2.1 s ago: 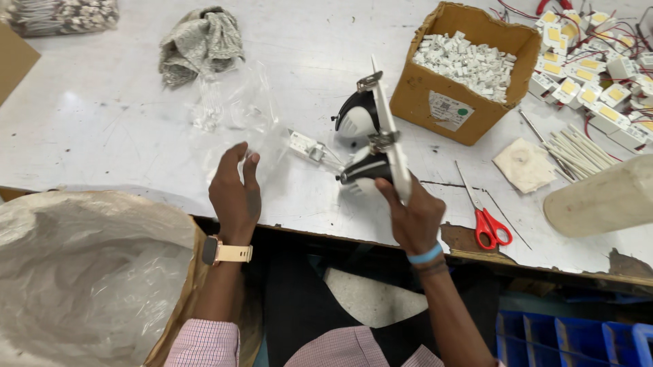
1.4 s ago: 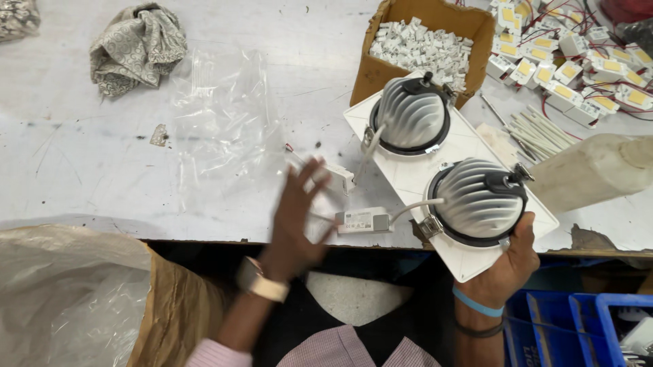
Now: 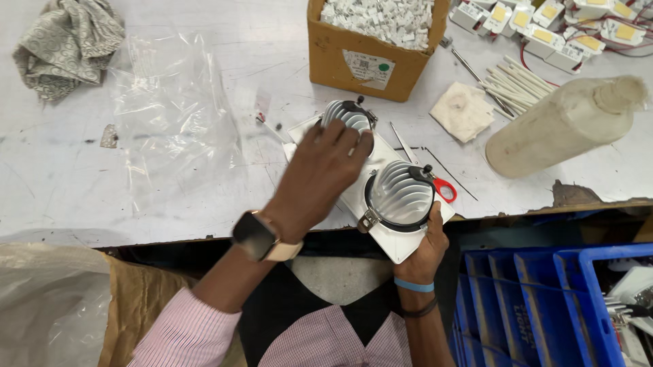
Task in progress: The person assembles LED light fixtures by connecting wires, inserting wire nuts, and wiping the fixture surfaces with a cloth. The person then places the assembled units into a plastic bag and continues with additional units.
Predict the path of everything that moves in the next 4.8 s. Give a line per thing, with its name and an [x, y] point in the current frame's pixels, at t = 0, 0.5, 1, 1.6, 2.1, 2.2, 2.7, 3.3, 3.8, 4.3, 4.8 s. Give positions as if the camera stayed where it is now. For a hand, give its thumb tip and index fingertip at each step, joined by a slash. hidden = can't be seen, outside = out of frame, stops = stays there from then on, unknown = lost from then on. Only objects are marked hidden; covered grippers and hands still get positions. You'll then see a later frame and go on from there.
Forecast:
white twin LED downlight fixture with drivers: [373, 173] [377, 173] [381, 175] [380, 172] [368, 180] [370, 181] [370, 186] [374, 185] [369, 181] [397, 202] [363, 207]
clear plastic bag: [175, 120] [175, 120] [175, 120] [175, 120] [175, 120] [175, 120] [175, 120] [175, 120] [175, 120] [177, 112] [200, 108]
left hand: [340, 162]/[363, 134] [370, 158]/[377, 160] [356, 169]/[352, 148] [285, 189]/[305, 167] [333, 168]/[339, 157] [352, 148]/[348, 136] [357, 151]/[358, 133] [401, 151]/[404, 115] [353, 178]/[366, 155] [195, 157]/[186, 143] [249, 138]/[257, 113]
right hand: [441, 207]/[420, 190] [440, 205]/[419, 195] [443, 205]/[424, 191] [445, 203]/[427, 190] [429, 213]/[410, 200] [428, 214]/[406, 204] [429, 218]/[408, 209] [428, 215]/[409, 210] [432, 212]/[412, 203] [468, 210]/[450, 201] [450, 217]/[441, 204]

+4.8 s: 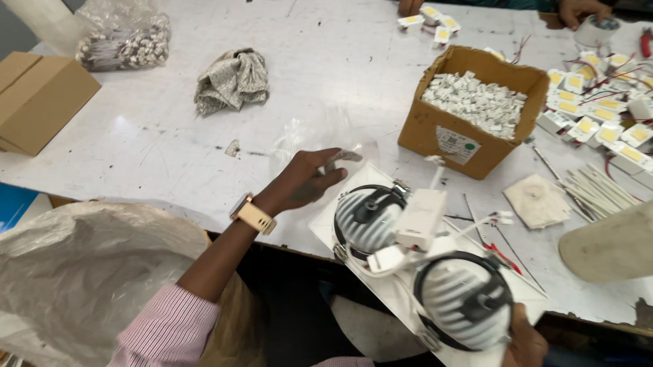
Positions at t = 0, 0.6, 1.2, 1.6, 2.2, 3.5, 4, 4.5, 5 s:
white twin LED downlight fixture with drivers: [420, 265] [415, 260] [415, 246] [417, 236] [390, 227] [366, 192] [380, 190] [361, 173] [356, 174]
clear plastic bag: [316, 143] [333, 148] [363, 147] [376, 162] [365, 172] [372, 183] [383, 188] [362, 173] [356, 171]
left hand: [346, 174]/[357, 156] [422, 184]/[410, 184] [458, 194]/[449, 194] [413, 218]/[409, 214] [350, 230]/[342, 210] [420, 234]/[425, 228] [330, 222]/[325, 206] [324, 247]/[306, 230] [340, 255]/[327, 231]
right hand: [513, 299]/[503, 284] [476, 297]/[466, 282] [462, 289]/[461, 285] [468, 285]/[463, 273] [435, 281]/[420, 261] [387, 266]/[385, 253] [407, 241]/[398, 233] [363, 246]/[356, 222] [378, 231]/[375, 245]

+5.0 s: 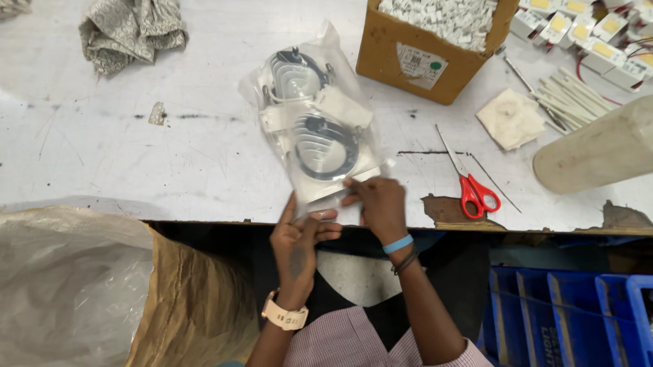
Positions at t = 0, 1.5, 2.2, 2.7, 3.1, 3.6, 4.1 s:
white twin LED downlight fixture with drivers: [315, 122] [306, 96] [264, 19] outside outside stops
clear plastic bag: [314, 119] [308, 92] [264, 22] outside outside stops
grey patterned cloth: [133, 29] [133, 29] [133, 29] [133, 29] [131, 11] outside outside
left hand: [314, 215]/[296, 191] [309, 197]/[313, 168] [316, 57]/outside [269, 34]/outside [162, 13]/outside outside [225, 54]/[224, 30]
right hand: [351, 181]/[350, 196] [328, 146]/[323, 132] [355, 178]/[353, 172] [363, 179]/[359, 176] unknown

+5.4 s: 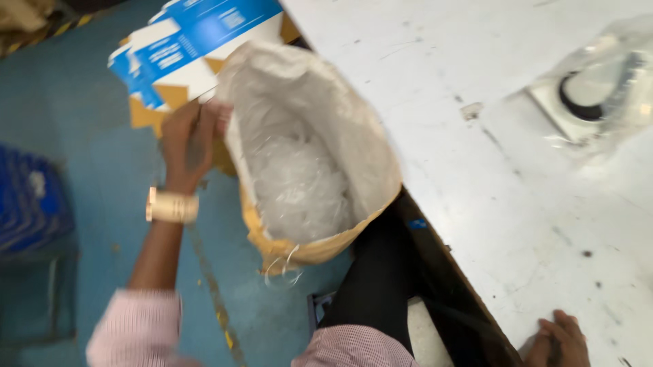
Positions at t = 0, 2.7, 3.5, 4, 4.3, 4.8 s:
white twin LED downlight fixture with drivers: hidden hidden [505, 213] [537, 191] [542, 193] [542, 193]
left hand: [218, 106]/[230, 112] outside [491, 237]/[478, 208] [507, 252]/[492, 208] [494, 260]/[498, 244] [508, 327]/[548, 340]

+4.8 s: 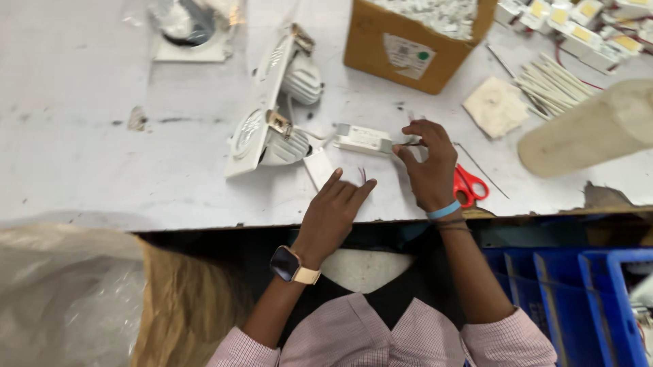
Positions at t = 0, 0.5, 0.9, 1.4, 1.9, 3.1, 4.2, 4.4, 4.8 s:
red-handled scissors: [464, 181] [464, 181] [464, 181] [464, 181] [464, 181] [455, 172] [398, 244] [397, 231] [396, 232]
thin white insulating sleeve: hidden hidden hidden [412, 170] [404, 153] [408, 165] [410, 189] stops
left hand: [349, 203]/[369, 182] [392, 190]/[388, 187] [383, 181]/[380, 176] [386, 177]/[381, 171] [386, 172]/[386, 170] [385, 176]/[384, 171] [388, 189]/[383, 189] stops
right hand: [397, 149]/[409, 134] [415, 181]/[413, 172] [512, 94]/[515, 88] [430, 156]/[431, 148] [408, 152]/[407, 145] [447, 187]/[465, 171] [403, 266]/[390, 281] [392, 253]/[392, 269] [389, 256]/[398, 271]

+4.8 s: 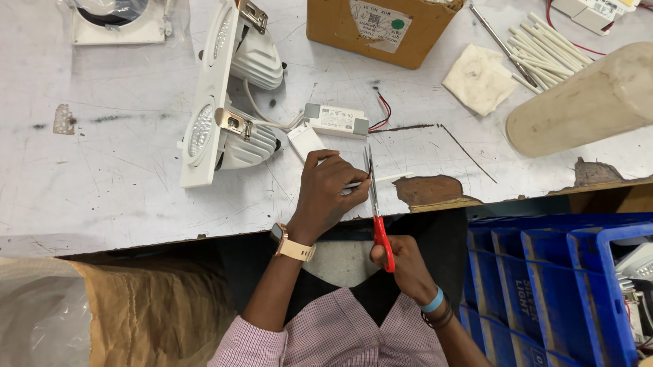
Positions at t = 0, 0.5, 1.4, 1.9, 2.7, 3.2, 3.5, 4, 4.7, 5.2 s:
red-handled scissors: [379, 224] [382, 228] [453, 159] stops
thin white insulating sleeve: [389, 177] [389, 177] hidden hidden [394, 157] [393, 160] [396, 164] [405, 175] [398, 183] [365, 189]
left hand: [369, 183]/[363, 182] [367, 183]/[361, 183] [364, 174]/[361, 170] [358, 169]/[358, 164] [366, 177]/[367, 175] [369, 181]/[364, 184] [371, 182]/[368, 182] [364, 187]/[363, 175] [357, 184]/[359, 175] [356, 191]/[355, 176]
right hand: [373, 248]/[383, 262] [377, 255]/[392, 267] [457, 185]/[479, 179] [380, 161]/[376, 162] [406, 154]/[405, 141] [403, 157]/[403, 145] [402, 162]/[405, 151] [407, 175]/[409, 171] [400, 184]/[399, 177] [378, 188]/[376, 184]

